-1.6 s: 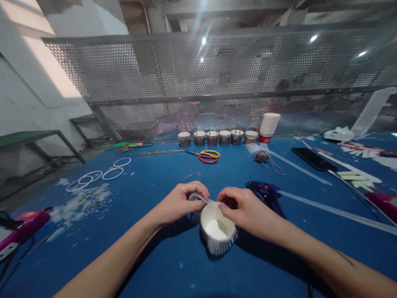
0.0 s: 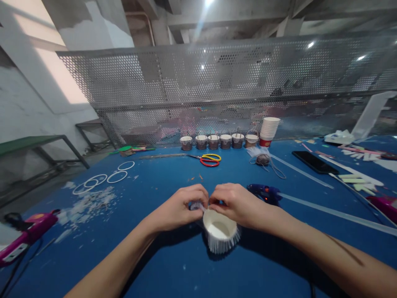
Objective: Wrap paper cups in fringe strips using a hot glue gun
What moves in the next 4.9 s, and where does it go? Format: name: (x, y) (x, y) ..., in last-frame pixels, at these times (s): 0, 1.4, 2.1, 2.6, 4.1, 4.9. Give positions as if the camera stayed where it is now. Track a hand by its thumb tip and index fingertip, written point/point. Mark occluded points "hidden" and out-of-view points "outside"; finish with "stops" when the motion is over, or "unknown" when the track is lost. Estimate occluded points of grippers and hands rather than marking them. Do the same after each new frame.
white paper cup: (221, 228) (217, 222) (215, 218) (217, 220) stops
left hand: (204, 210)/(207, 214) (209, 207)/(204, 203) (205, 206)/(204, 201) (205, 206)/(204, 202) (203, 217)/(208, 197) (193, 197)/(199, 188)
right hand: (211, 206)/(212, 209) (223, 203)/(219, 206) (218, 196)/(215, 201) (217, 199)/(214, 205) (223, 186)/(223, 198) (225, 203)/(218, 206)

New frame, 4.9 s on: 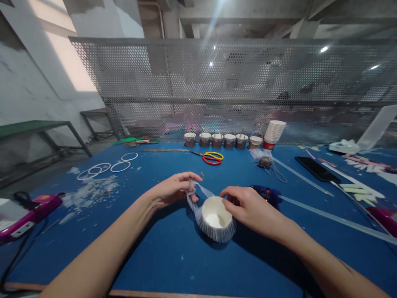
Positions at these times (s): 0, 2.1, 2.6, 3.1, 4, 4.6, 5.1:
blue hot glue gun: (267, 195) hidden (255, 231) (239, 228) (232, 237) (234, 235) (231, 236)
left hand: (195, 191)/(201, 183) (211, 197)/(208, 197) stops

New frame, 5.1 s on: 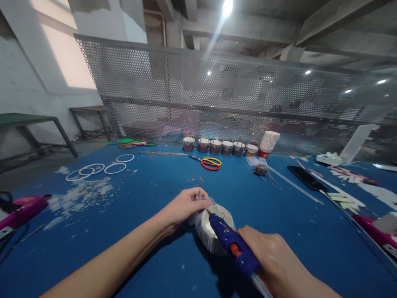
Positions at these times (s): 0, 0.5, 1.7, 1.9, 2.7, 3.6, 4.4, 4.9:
white paper cup: (215, 228) (214, 230) (215, 230) (213, 229) (214, 231) (214, 232) (211, 235) (209, 235)
blue hot glue gun: (233, 243) (235, 242) hidden hidden (256, 199) stops
left hand: (216, 203)/(208, 203) (217, 203)/(209, 203) (214, 203)/(211, 204) (211, 203)/(208, 205) (209, 207)/(207, 207) (203, 211)/(204, 210) (198, 213)/(200, 213) (197, 214)/(200, 214)

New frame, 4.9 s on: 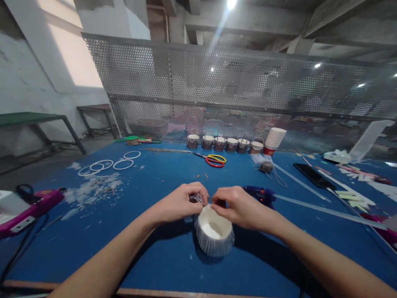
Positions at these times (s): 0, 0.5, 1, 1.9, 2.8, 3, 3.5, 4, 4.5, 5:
white paper cup: (215, 228) (215, 232) (217, 226) (217, 236) (226, 231) (226, 231) (226, 229) (226, 230) (225, 228) (222, 227)
white fringe strip: (199, 204) (200, 206) (203, 206) (204, 206) (203, 207) (203, 206) (206, 208) (207, 208) (206, 208) (204, 201)
left hand: (203, 208)/(206, 208) (205, 203)/(205, 204) (210, 201)/(207, 202) (205, 207)/(207, 203) (208, 214)/(201, 207) (208, 215)/(200, 205) (211, 211)/(212, 213) (213, 210)/(214, 212) (211, 208)/(213, 213) (206, 209)/(212, 190)
right hand: (214, 208)/(215, 212) (215, 209)/(214, 207) (217, 204)/(217, 206) (226, 217)/(220, 219) (235, 211)/(225, 209) (235, 210)/(225, 209) (234, 207)/(225, 209) (233, 208)/(223, 210) stops

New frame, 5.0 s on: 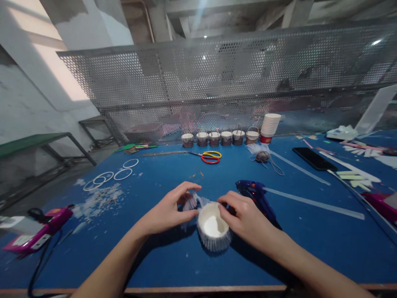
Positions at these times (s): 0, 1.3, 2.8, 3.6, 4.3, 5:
white paper cup: (214, 226) (213, 232) (213, 238) (211, 228) stops
white fringe strip: (195, 204) (188, 221) (192, 226) (190, 215) stops
blue hot glue gun: (252, 190) (252, 190) (252, 190) (252, 190) (256, 194) (261, 199)
left hand: (197, 211)/(202, 192) (198, 213)/(197, 199) (203, 223)/(200, 217) (204, 201)/(204, 207) (205, 198)/(205, 199) (204, 204)/(205, 206)
right hand: (221, 205)/(215, 208) (223, 210)/(214, 212) (222, 217)/(214, 219) (216, 204)/(206, 208) (264, 202)/(266, 203) (257, 209)/(253, 212)

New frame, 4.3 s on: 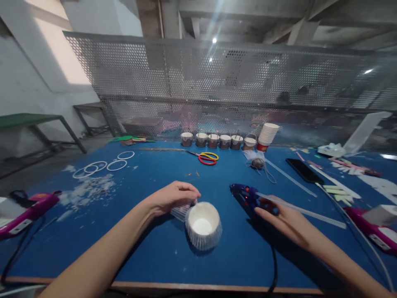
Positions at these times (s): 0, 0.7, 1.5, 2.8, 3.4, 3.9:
blue hot glue gun: (249, 199) (256, 203) (226, 233) (225, 242) stops
left hand: (200, 197)/(199, 199) (199, 203)/(199, 206) (203, 201)/(199, 205) (203, 202)/(200, 206) stops
right hand: (256, 207)/(257, 208) (249, 213)/(245, 215) (227, 236)/(226, 241) (226, 241)/(229, 249) (226, 240)/(229, 250) (223, 242)/(229, 252)

